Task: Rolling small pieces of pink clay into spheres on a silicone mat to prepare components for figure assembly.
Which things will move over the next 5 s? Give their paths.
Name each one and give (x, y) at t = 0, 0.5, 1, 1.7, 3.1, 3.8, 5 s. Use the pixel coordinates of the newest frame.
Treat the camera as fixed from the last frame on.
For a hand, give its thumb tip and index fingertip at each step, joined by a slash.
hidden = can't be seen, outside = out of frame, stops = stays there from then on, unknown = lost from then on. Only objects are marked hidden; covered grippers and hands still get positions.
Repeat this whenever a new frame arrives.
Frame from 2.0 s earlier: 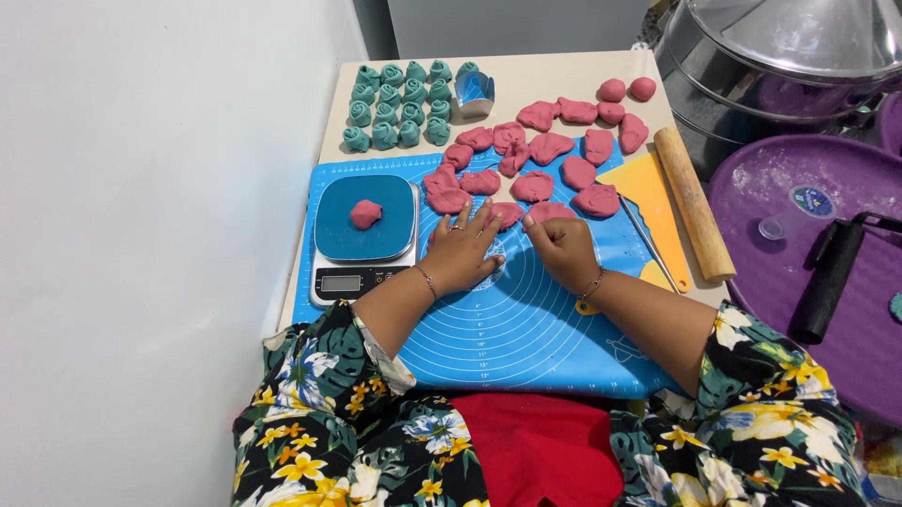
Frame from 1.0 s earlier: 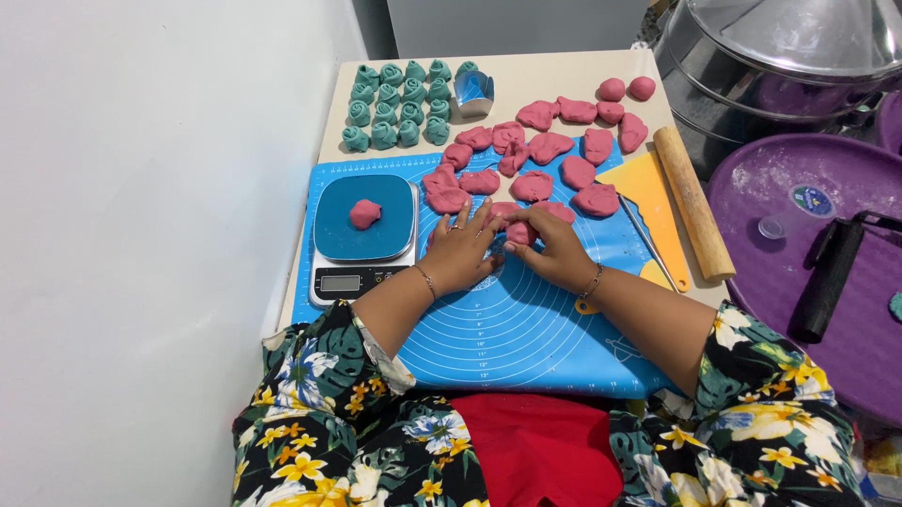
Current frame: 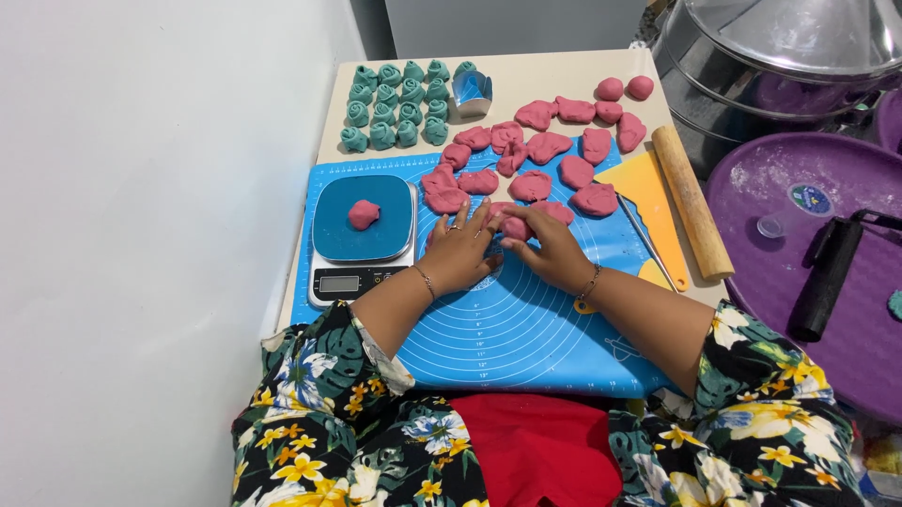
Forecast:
small pink clay piece: (516, 228) (518, 236) (525, 226) (528, 231) (532, 218) (530, 234) (511, 233)
right hand: (504, 240)/(501, 206) (513, 241)/(499, 223) (513, 223)/(508, 210) (510, 232)/(508, 220) (515, 231)/(523, 203) (511, 228)/(509, 218) (507, 239)/(500, 203)

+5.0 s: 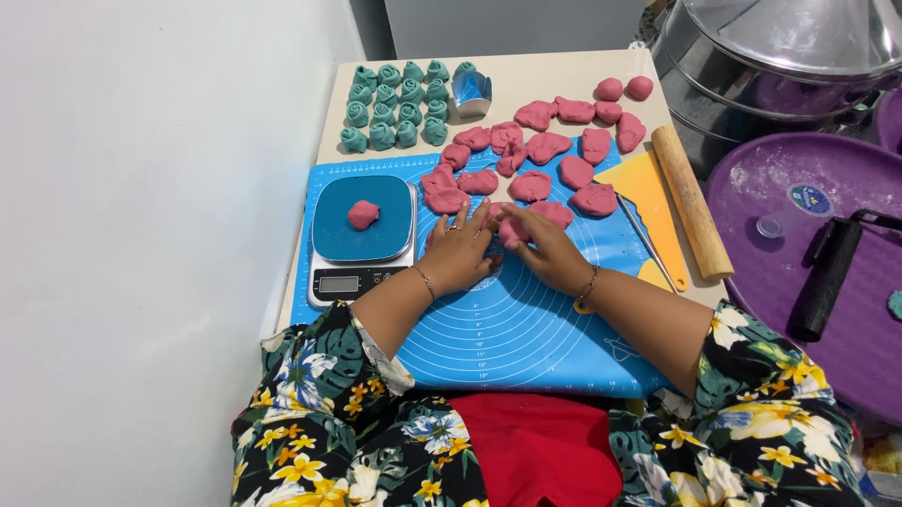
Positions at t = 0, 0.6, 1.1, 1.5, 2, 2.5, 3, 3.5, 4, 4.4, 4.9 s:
small pink clay piece: (510, 234) (528, 236) (524, 238) (520, 241) (515, 244) (530, 223) (525, 233) (526, 251) (534, 237) stops
right hand: (506, 240)/(500, 203) (532, 220)/(517, 233) (496, 256)/(500, 212) (528, 216)/(505, 198) (522, 230)/(498, 231) (504, 239)/(511, 206) (525, 211)/(510, 203) (516, 225)/(509, 228) (504, 238)/(511, 218) (512, 235)/(504, 224) (507, 235)/(507, 232)

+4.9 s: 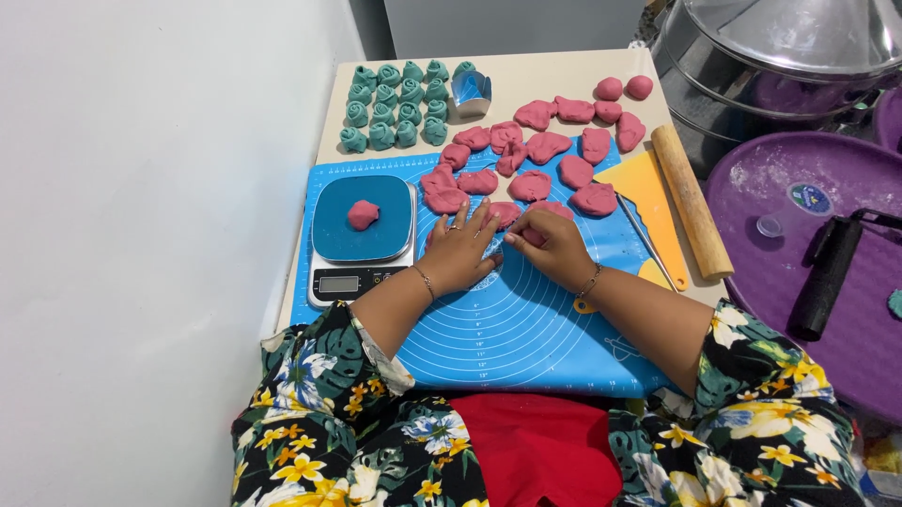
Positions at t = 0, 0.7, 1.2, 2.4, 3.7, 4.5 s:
small pink clay piece: (531, 238) (531, 248) (515, 228) (508, 258) hidden (516, 263)
right hand: (507, 235)/(507, 232) (510, 248)/(511, 247) (517, 225)/(502, 215) (502, 270)/(503, 237) (523, 284)/(499, 278) (542, 258)/(542, 255)

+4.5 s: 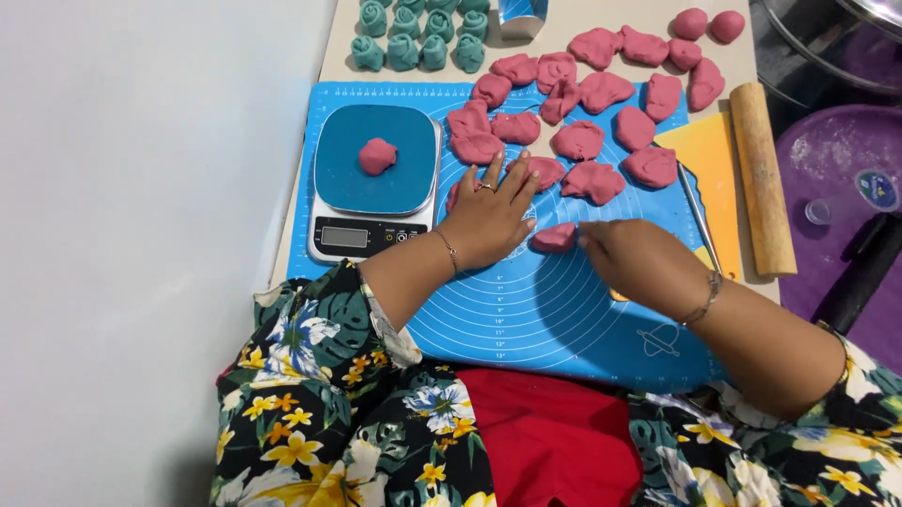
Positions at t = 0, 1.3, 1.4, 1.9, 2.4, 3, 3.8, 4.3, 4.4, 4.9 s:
left hand: (533, 217)/(537, 174) (530, 266)/(534, 179) (529, 267)/(534, 178) (525, 283)/(533, 179) stops
right hand: (587, 239)/(584, 232) (556, 237)/(547, 207) (553, 246)/(542, 225) (541, 245)/(526, 226) (545, 247)/(526, 225) (533, 248)/(513, 224) (540, 257)/(520, 242) (531, 261)/(510, 236) (540, 265)/(516, 259) (547, 278)/(519, 276)

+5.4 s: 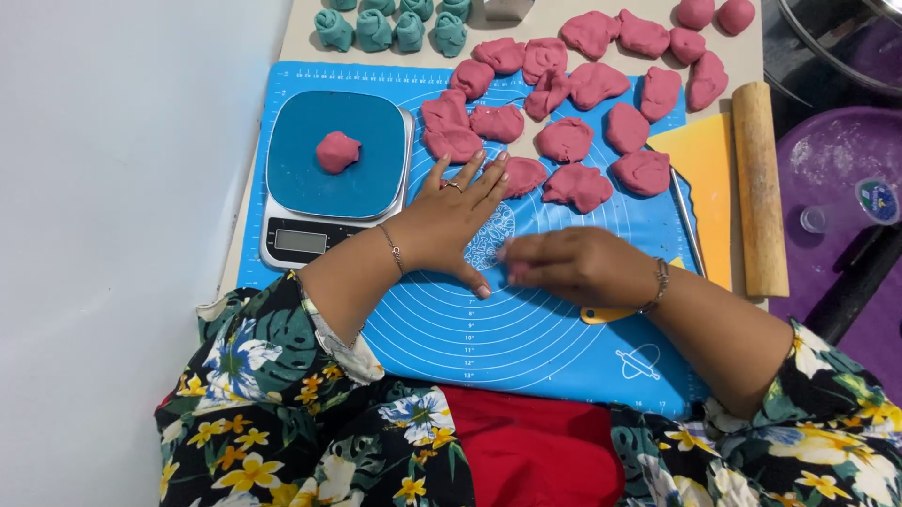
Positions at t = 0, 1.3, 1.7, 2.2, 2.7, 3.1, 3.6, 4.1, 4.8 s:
left hand: (493, 295)/(511, 180) (494, 292)/(497, 168) stops
right hand: (527, 280)/(509, 277) (529, 254)/(507, 237) (509, 273)/(494, 225) (519, 271)/(493, 236) (513, 278)/(492, 236) (523, 267)/(501, 233) (523, 271)/(505, 233) (519, 274)/(489, 258) (524, 279)/(498, 250)

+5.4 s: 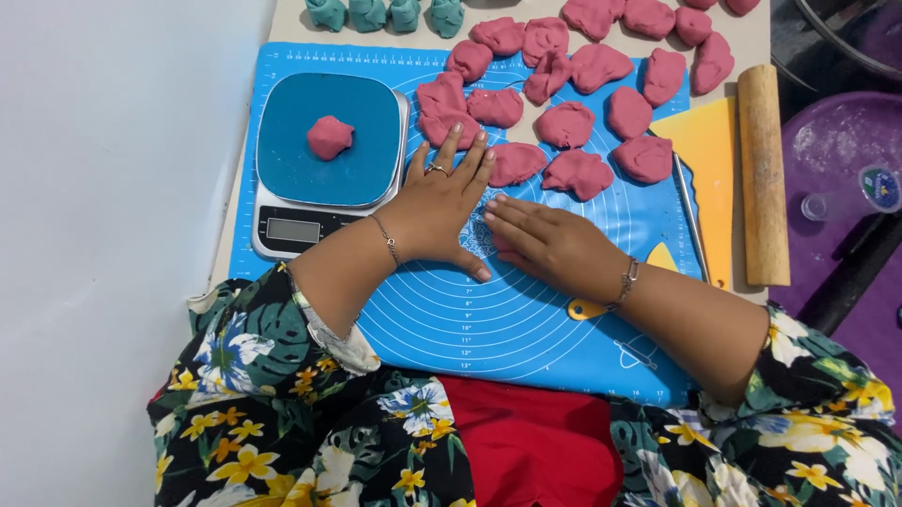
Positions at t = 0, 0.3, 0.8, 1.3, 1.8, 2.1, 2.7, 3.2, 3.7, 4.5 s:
small pink clay piece: (503, 244) (511, 237) (515, 240) (510, 238) (506, 239) (505, 236) (513, 234) (521, 233) (517, 234) (524, 231)
right hand: (501, 252)/(480, 220) (552, 204)/(533, 172) (516, 257)/(499, 231) (511, 259)/(491, 212) (517, 250)/(489, 219) (517, 242)/(493, 225) (503, 265)/(474, 242) (532, 226)/(515, 208) (512, 243)/(494, 214) (515, 278)/(501, 199)

